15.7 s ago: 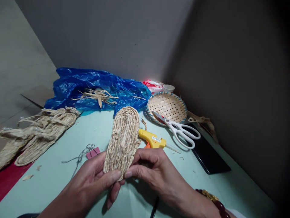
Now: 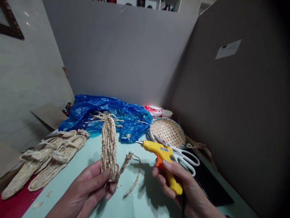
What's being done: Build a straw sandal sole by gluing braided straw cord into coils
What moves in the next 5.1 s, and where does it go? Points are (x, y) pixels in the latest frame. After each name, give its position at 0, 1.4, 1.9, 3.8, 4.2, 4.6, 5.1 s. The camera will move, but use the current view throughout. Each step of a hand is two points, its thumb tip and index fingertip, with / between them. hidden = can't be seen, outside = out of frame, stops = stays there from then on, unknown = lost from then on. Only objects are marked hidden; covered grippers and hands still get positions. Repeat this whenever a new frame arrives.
coiled straw sandal sole: (109, 149) (116, 156) (121, 161) (128, 167) (128, 164) (126, 170) (117, 179)
yellow hot glue gun: (162, 155) (165, 171) stops
left hand: (118, 168)/(118, 169) (127, 180)/(123, 178) (131, 186)/(126, 193) (130, 188)/(125, 198) (130, 185)/(125, 199) (125, 175)/(126, 162) (132, 183)/(131, 175)
right hand: (161, 159)/(155, 173) (132, 187)/(133, 184) (133, 184)/(135, 188) (136, 183)/(143, 203) (138, 177)/(138, 193) (131, 185)/(137, 197) (128, 198)/(132, 207)

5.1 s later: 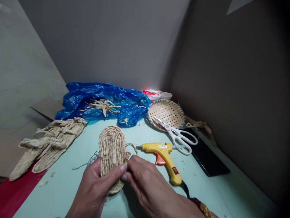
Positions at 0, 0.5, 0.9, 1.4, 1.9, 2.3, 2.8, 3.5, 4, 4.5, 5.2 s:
coiled straw sandal sole: (113, 157) (107, 158) (111, 160) (117, 160) (118, 167) (118, 171) (115, 170) (115, 167) (116, 173) (114, 170) (112, 164)
left hand: (127, 160)/(127, 153) (119, 154)/(120, 149) (125, 160)/(127, 156) (131, 167)/(128, 165) (133, 177)/(132, 165) (131, 180)/(132, 174) (130, 173)/(134, 164) (124, 159)/(129, 147) (125, 173)/(128, 150) (130, 178)/(130, 150) (128, 177)/(124, 150)
right hand: (125, 173)/(129, 180) (135, 148)/(131, 149) (134, 152)/(151, 171) (127, 166)/(132, 171) (128, 166)/(137, 177) (122, 175)/(135, 181) (132, 155)/(133, 162) (130, 166)/(124, 156) (126, 175)/(127, 178) (127, 172)/(127, 176) (129, 172)/(130, 167)

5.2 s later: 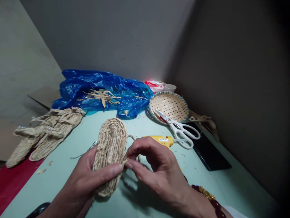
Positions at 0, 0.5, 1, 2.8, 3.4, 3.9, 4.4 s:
coiled straw sandal sole: (110, 156) (112, 158) (113, 161) (132, 127) (127, 137) (124, 146) (132, 131)
right hand: (128, 165)/(129, 160) (129, 167)/(129, 165) (131, 167)/(142, 160) (150, 128)/(150, 124) (142, 141)/(145, 136) (137, 148)/(137, 147) (144, 137)/(145, 132)

